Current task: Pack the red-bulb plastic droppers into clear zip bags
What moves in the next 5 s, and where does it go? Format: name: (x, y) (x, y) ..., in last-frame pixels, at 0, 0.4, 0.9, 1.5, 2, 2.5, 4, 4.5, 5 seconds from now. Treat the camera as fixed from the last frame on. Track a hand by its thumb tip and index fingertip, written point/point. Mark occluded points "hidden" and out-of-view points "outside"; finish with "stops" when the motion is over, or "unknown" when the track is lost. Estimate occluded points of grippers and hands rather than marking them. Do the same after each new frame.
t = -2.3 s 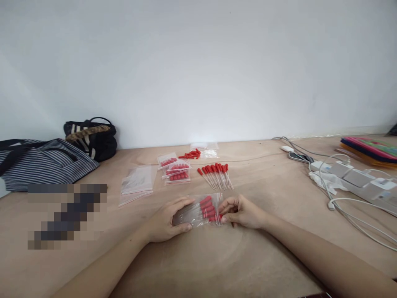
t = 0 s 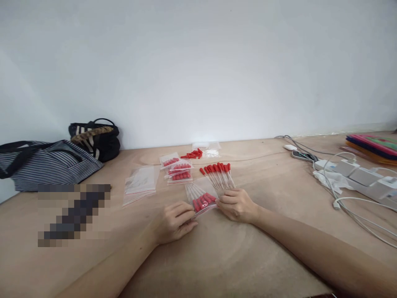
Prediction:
clear zip bag of red droppers: (200, 199) (201, 200) (202, 199) (200, 199) (197, 198) (199, 198) (247, 169) stops
clear zip bag: (141, 181) (141, 181) (141, 181) (141, 181) (141, 181) (141, 181) (141, 181) (191, 212) (187, 214)
left hand: (195, 221)/(196, 219) (191, 218)/(194, 220) (190, 216)/(194, 216) (193, 213)/(197, 214) (195, 212)/(199, 213) (185, 212)/(189, 215) (135, 181)/(134, 183) (193, 219)/(194, 204) (212, 231)/(206, 200)
right hand: (218, 206)/(220, 208) (218, 206)/(219, 208) (216, 207)/(215, 207) (211, 209)/(210, 209) (199, 212)/(201, 211) (214, 203)/(213, 204) (247, 177)/(248, 177) (229, 181)/(235, 186) (235, 183)/(238, 190)

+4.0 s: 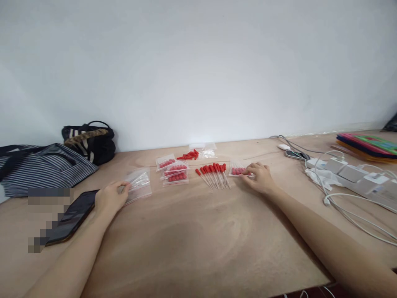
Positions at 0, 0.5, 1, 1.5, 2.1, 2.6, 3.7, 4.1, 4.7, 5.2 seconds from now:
clear zip bag: (136, 183) (186, 212) (183, 214) (184, 213) (184, 213) (184, 213) (185, 212) (185, 212) (186, 211) (188, 210)
red-bulb plastic dropper: (226, 175) (226, 175) (229, 177) (236, 180) (222, 196) (219, 202) (219, 200) (221, 202) (212, 208) (207, 212)
left hand: (130, 183)/(129, 186) (189, 219)/(189, 204) (207, 230)/(202, 200) (211, 228)/(204, 194) (211, 230)/(203, 194) (212, 230)/(204, 193) (210, 232)/(202, 186) (211, 233)/(202, 186) (212, 230)/(205, 189) (200, 230)/(203, 202)
right hand: (242, 177)/(243, 177) (225, 181)/(230, 186) (230, 183)/(233, 189) (238, 170)/(237, 174) (216, 186)/(217, 193) (212, 191)/(212, 197) (220, 202)/(217, 203) (224, 206)/(216, 206) (215, 215)/(205, 210) (222, 211)/(221, 206)

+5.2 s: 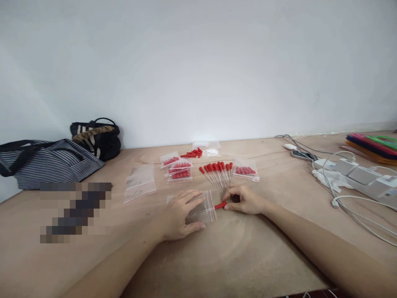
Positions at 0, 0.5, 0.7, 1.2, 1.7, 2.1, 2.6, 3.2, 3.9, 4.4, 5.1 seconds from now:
clear zip bag: (192, 208) (194, 206) (195, 206) (196, 206) (196, 205) stops
red-bulb plastic dropper: (211, 209) (204, 212) (202, 211) (200, 209) (198, 208) (199, 205) (199, 206) (199, 207) hidden hidden hidden
red-bulb plastic dropper: (231, 174) (231, 174) (231, 174) (231, 174) (231, 174) (231, 174) (229, 173) (237, 182) (217, 202) (204, 209) (200, 209)
left hand: (203, 227)/(207, 200) (204, 221)/(207, 201) (204, 221)/(209, 201) (204, 222)/(208, 201) (204, 221)/(207, 198) (196, 218)/(200, 198) unknown
right hand: (226, 209)/(225, 205) (218, 212)/(221, 212) (213, 208)/(210, 207) (210, 208)/(216, 208) (214, 197)/(216, 198) (227, 182)/(232, 182) (219, 171)/(226, 171) (235, 178)/(240, 169) (224, 200)/(224, 197) (217, 208)/(221, 200) (223, 188)/(227, 187)

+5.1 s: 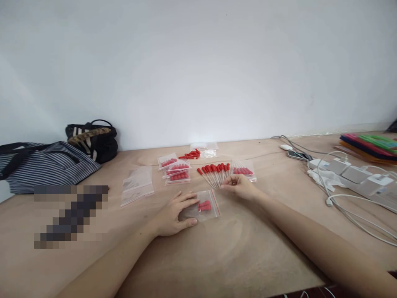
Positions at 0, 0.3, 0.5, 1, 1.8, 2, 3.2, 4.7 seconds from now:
red-bulb plastic dropper: (227, 175) (227, 175) (226, 174) (224, 168) (227, 187) (226, 191) (197, 204) hidden
right hand: (221, 189)/(225, 188) (225, 166)/(226, 163) (219, 167)/(222, 165) (226, 164)/(224, 160) (232, 177)/(234, 174) (231, 181)/(234, 178) (208, 197)/(206, 196) (230, 166)/(232, 166)

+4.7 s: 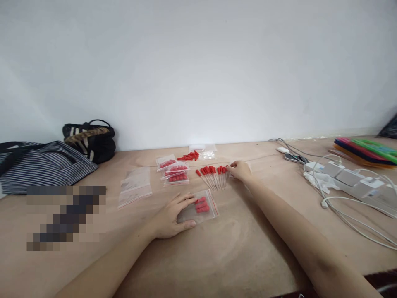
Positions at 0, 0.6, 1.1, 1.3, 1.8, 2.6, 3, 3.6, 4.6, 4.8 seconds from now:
red-bulb plastic dropper: (226, 176) (225, 178) (232, 189) (228, 192) (221, 201) (198, 209) hidden hidden hidden hidden
red-bulb plastic dropper: hidden hidden (223, 176) (223, 176) (223, 176) (223, 176) (223, 176) (223, 176) (231, 182) (227, 192)
right hand: (228, 168)/(230, 168) (225, 171)/(228, 170) (236, 178)/(240, 177) (234, 180)/(237, 180) (225, 199)/(231, 196) (212, 210)/(210, 204) (209, 215)/(212, 203) (207, 213)/(210, 205) (232, 166)/(235, 168) (236, 176)/(237, 178)

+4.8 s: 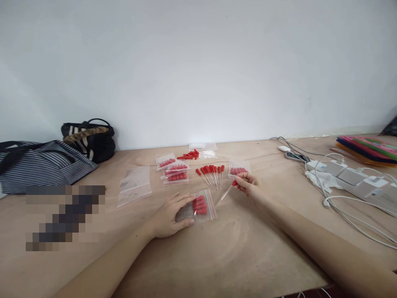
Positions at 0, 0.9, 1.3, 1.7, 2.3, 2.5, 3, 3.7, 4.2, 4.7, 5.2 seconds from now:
clear zip bag: (195, 207) (194, 207) (194, 207) (193, 206) (192, 207) (192, 207) (185, 206) (202, 202) (199, 201) (200, 199) (204, 199)
red-bulb plastic dropper: (227, 192) (212, 215) (206, 216) (201, 215) (193, 215) (192, 215) hidden hidden hidden hidden hidden
left hand: (192, 221)/(197, 198) (193, 220)/(197, 199) (193, 219)/(198, 198) (192, 219)/(197, 198) (192, 219)/(198, 197) (192, 220)/(198, 197) (196, 228)/(201, 202) (195, 221)/(184, 221) (193, 218)/(191, 223) (194, 219)/(191, 225) (195, 221)/(192, 217)
right hand: (237, 176)/(238, 177) (220, 218)/(226, 213) (215, 214)/(212, 214) (210, 217)/(209, 214) (208, 218)/(206, 215) (206, 218)/(206, 214) (199, 221)/(209, 215) (216, 215)/(216, 212) (197, 218)/(196, 209) (199, 214)/(197, 213) (212, 223)/(207, 203)

